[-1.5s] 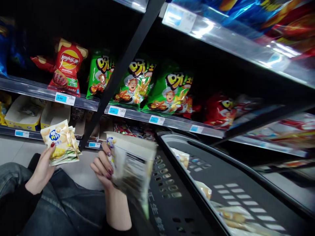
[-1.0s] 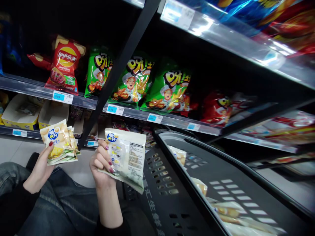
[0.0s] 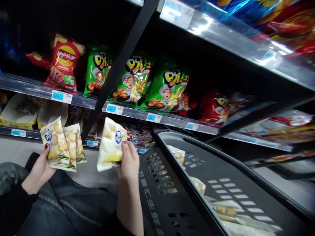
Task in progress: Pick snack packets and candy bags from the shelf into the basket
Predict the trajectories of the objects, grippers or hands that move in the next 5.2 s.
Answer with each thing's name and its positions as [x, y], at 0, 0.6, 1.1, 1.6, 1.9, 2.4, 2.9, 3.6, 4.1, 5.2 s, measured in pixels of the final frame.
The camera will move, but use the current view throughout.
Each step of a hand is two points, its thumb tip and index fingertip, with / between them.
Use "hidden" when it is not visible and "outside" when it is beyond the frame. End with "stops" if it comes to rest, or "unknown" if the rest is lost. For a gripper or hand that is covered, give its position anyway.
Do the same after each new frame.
stack of pale yellow snack packets: [61, 144] [64, 154] [67, 152] [68, 152] [65, 147] [65, 148] [65, 149] [64, 148] [66, 156] [67, 152]
pale yellow snack packet: [106, 155] [87, 147] hidden hidden hidden hidden hidden hidden hidden hidden
pale yellow snack packet: hidden hidden hidden [74, 144] [99, 159] [112, 149] [122, 164] [123, 154] [92, 143] hidden
left hand: [50, 144]/[56, 137] [55, 148]/[61, 141] [58, 148]/[63, 144] [60, 151]/[61, 147] [61, 147]/[61, 139] [57, 145]/[53, 133] [56, 146]/[58, 139] [56, 150]/[60, 141] [59, 160]/[61, 150] [68, 153]/[65, 146]

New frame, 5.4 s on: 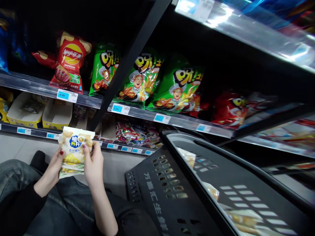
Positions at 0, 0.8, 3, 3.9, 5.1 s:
stack of pale yellow snack packets: [70, 157] [69, 149] [73, 165] [67, 134] [66, 136]
pale yellow snack packet: [76, 148] [125, 163] [98, 151] hidden hidden
pale yellow snack packet: hidden hidden hidden [67, 160] [77, 164]
left hand: [66, 148]/[70, 143] [66, 147]/[64, 139] [69, 157]/[73, 150] [56, 148]/[64, 140] [63, 149]/[66, 140]
right hand: [85, 144]/[86, 146] [108, 146]/[105, 153] [107, 141]/[104, 144] [74, 155]/[77, 139] [94, 149]/[91, 145]

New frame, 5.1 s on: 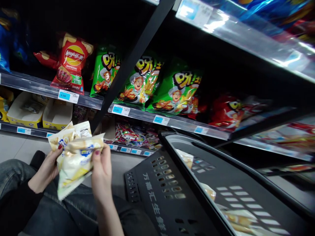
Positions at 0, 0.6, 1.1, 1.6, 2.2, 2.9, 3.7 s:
stack of pale yellow snack packets: [66, 136] [68, 147] [69, 146] [72, 157] [76, 155] [73, 158] [69, 145]
pale yellow snack packet: [79, 164] [139, 166] [148, 173] hidden hidden hidden hidden
left hand: [64, 149]/[67, 140] [59, 146]/[62, 136] [57, 148]/[60, 143] [63, 155]/[68, 150] [69, 153]/[71, 148] [66, 157]/[64, 151] [65, 146]/[68, 143]
right hand: [95, 150]/[92, 146] [123, 157]/[119, 158] [128, 159]/[121, 163] unknown

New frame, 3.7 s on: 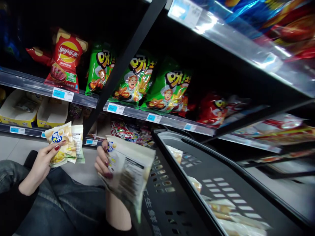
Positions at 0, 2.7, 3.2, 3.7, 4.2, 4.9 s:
stack of pale yellow snack packets: [64, 144] [70, 152] [68, 149] [70, 153] [68, 161] [67, 152]
pale yellow snack packet: hidden hidden hidden [70, 144] [71, 147] [142, 164]
left hand: [61, 145]/[63, 142] [59, 146]/[65, 143] [71, 157]/[68, 145] [63, 153]/[66, 143] [64, 154]/[66, 144] [61, 153]/[65, 145]
right hand: [113, 146]/[107, 149] [93, 142]/[88, 138] [76, 151]/[78, 149] [81, 146]/[82, 147] [88, 144]/[87, 146] [117, 146]/[113, 156]

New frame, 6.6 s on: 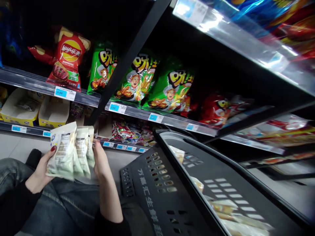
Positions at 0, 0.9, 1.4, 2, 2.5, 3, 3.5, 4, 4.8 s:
stack of pale yellow snack packets: [66, 151] [72, 154] [70, 155] [65, 157] [70, 154] [71, 155] [71, 155] [66, 156] [67, 151]
pale yellow snack packet: hidden hidden [72, 150] [85, 151] [138, 171] [132, 156] [144, 175] [94, 157] [66, 155]
left hand: [59, 151]/[62, 143] [70, 165]/[75, 150] [74, 170]/[77, 150] [68, 150]/[71, 146] [70, 151]/[71, 146] [72, 151]/[72, 147] [72, 151]/[72, 146] [72, 151]/[72, 144] unknown
right hand: [94, 141]/[84, 140] [79, 156]/[81, 141] [81, 146]/[84, 147] [98, 142]/[96, 144] [118, 147]/[110, 151] [111, 143]/[115, 145] [124, 152]/[108, 159] [110, 144]/[107, 149] [66, 157]/[61, 149]

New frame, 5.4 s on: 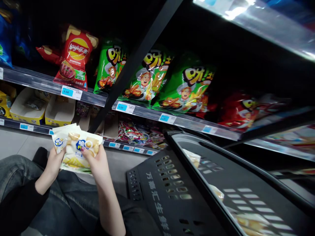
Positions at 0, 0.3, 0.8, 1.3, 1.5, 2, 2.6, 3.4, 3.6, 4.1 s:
stack of pale yellow snack packets: [63, 138] [66, 145] [69, 146] [71, 149] [71, 149] [72, 149] [62, 142] [70, 151] stops
pale yellow snack packet: [80, 152] [90, 153] [97, 161] [133, 172] [128, 162] [129, 183] [74, 155] [291, 152] [250, 174] [215, 173]
left hand: [69, 146]/[68, 141] [69, 144]/[68, 139] [70, 145]/[71, 140] [72, 146]/[70, 141] [72, 146]/[71, 141] [72, 146]/[72, 142] [74, 152]/[70, 142] [71, 148]/[69, 144] [72, 149]/[70, 146] [73, 149]/[71, 146]
right hand: [83, 146]/[88, 140] [98, 141]/[99, 140] [105, 157]/[105, 144] [117, 149]/[112, 152] [111, 143]/[108, 140] [114, 147]/[105, 146] [80, 149]/[86, 146] outside [289, 175]/[281, 176] [222, 174]/[219, 178]

